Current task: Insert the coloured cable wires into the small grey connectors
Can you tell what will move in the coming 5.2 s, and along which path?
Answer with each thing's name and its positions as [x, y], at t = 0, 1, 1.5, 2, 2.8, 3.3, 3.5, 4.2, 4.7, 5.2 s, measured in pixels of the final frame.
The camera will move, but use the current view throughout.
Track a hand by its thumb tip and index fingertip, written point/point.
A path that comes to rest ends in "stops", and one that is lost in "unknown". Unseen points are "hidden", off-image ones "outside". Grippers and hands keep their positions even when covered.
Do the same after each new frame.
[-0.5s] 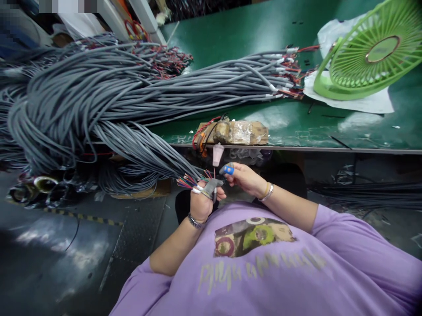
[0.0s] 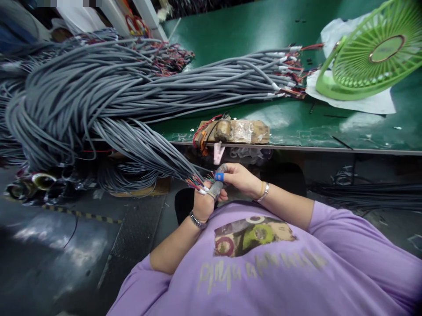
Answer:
bundle of grey cables with coloured wire ends: [158, 150] [157, 151] [155, 150] [155, 151] [151, 149] stops
left hand: [220, 182]/[222, 190] [213, 179]/[215, 188] [212, 177]/[213, 186] [217, 181]/[217, 190] [214, 179]/[216, 186] [217, 175]/[220, 181] [218, 174]/[220, 181] [214, 173]/[216, 180] stops
right hand: [215, 177]/[220, 178] [218, 178]/[222, 178] [218, 178]/[223, 177] [217, 174]/[219, 174] [221, 151]/[218, 162] [222, 138]/[213, 153] [223, 138]/[212, 154] [220, 142]/[211, 154] [222, 140]/[214, 153] [220, 147]/[216, 157]

